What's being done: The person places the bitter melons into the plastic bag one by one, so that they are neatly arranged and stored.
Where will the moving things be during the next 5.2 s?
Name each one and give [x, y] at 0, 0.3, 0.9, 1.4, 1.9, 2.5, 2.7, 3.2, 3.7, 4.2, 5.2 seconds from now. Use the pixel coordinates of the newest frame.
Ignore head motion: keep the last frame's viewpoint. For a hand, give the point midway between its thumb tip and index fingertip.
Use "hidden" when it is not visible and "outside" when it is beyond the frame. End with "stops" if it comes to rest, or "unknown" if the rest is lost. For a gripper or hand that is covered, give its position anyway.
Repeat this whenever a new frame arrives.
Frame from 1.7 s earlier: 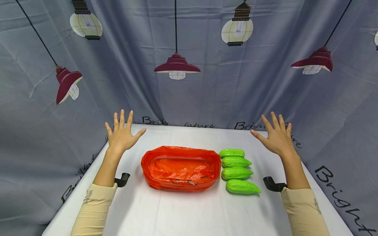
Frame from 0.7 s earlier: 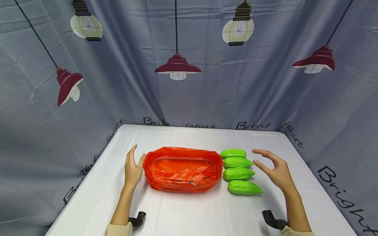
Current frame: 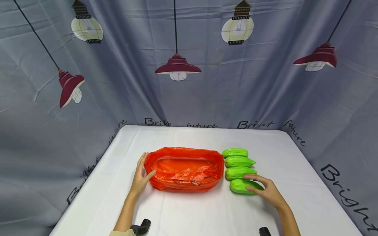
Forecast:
green bitter melon: [246, 187] [245, 186] [245, 186] [245, 186] [241, 186] [228, 172] [219, 166] [197, 156] [178, 159] [168, 164] [164, 166]
right hand: [250, 183] [248, 186] [246, 188] [246, 188] [244, 187] [234, 171] [225, 164] [203, 153] [183, 154] [172, 161] [168, 162]

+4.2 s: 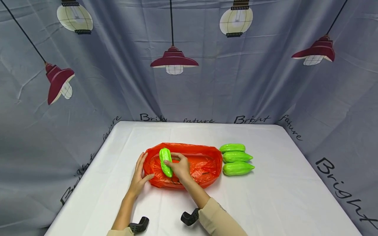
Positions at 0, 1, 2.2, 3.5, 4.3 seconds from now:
green bitter melon: [166, 162] [161, 163] [159, 166] stops
right hand: [170, 158] [166, 159] [163, 161] [162, 163] [187, 152]

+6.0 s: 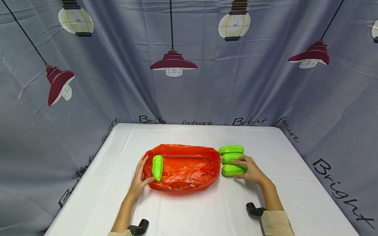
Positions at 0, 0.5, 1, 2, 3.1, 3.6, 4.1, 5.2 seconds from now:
green bitter melon: [236, 170] [236, 171] [235, 173] [223, 151] [179, 162] [173, 167] [171, 168] [169, 169]
right hand: [236, 171] [237, 172] [237, 173] [225, 149] [182, 157] [177, 163] [175, 165] [179, 159]

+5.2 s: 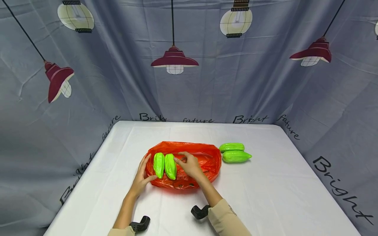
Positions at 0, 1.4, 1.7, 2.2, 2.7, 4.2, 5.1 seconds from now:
green bitter melon: [236, 156] [235, 157] [235, 157] [235, 157] [235, 160] [197, 155] [184, 165]
right hand: [179, 156] [235, 157] [236, 159] [236, 159] [237, 158] [203, 148] [187, 158]

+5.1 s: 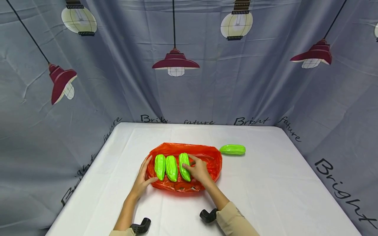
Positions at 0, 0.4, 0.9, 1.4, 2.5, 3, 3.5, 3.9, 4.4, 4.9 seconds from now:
green bitter melon: [233, 149] [233, 149] [233, 149] [233, 149] [233, 149] [233, 149] [232, 149] [232, 150] [231, 147] [221, 144]
right hand: [188, 160] [186, 162] [185, 162] [187, 161] [230, 136] [235, 148] [236, 151] [236, 151] [236, 147] [228, 145]

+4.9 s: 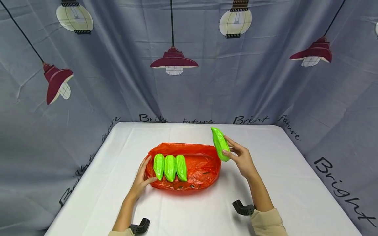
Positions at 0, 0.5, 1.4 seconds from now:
green bitter melon: [220, 144] [203, 153] [194, 165]
right hand: [228, 145] [208, 153] [198, 162]

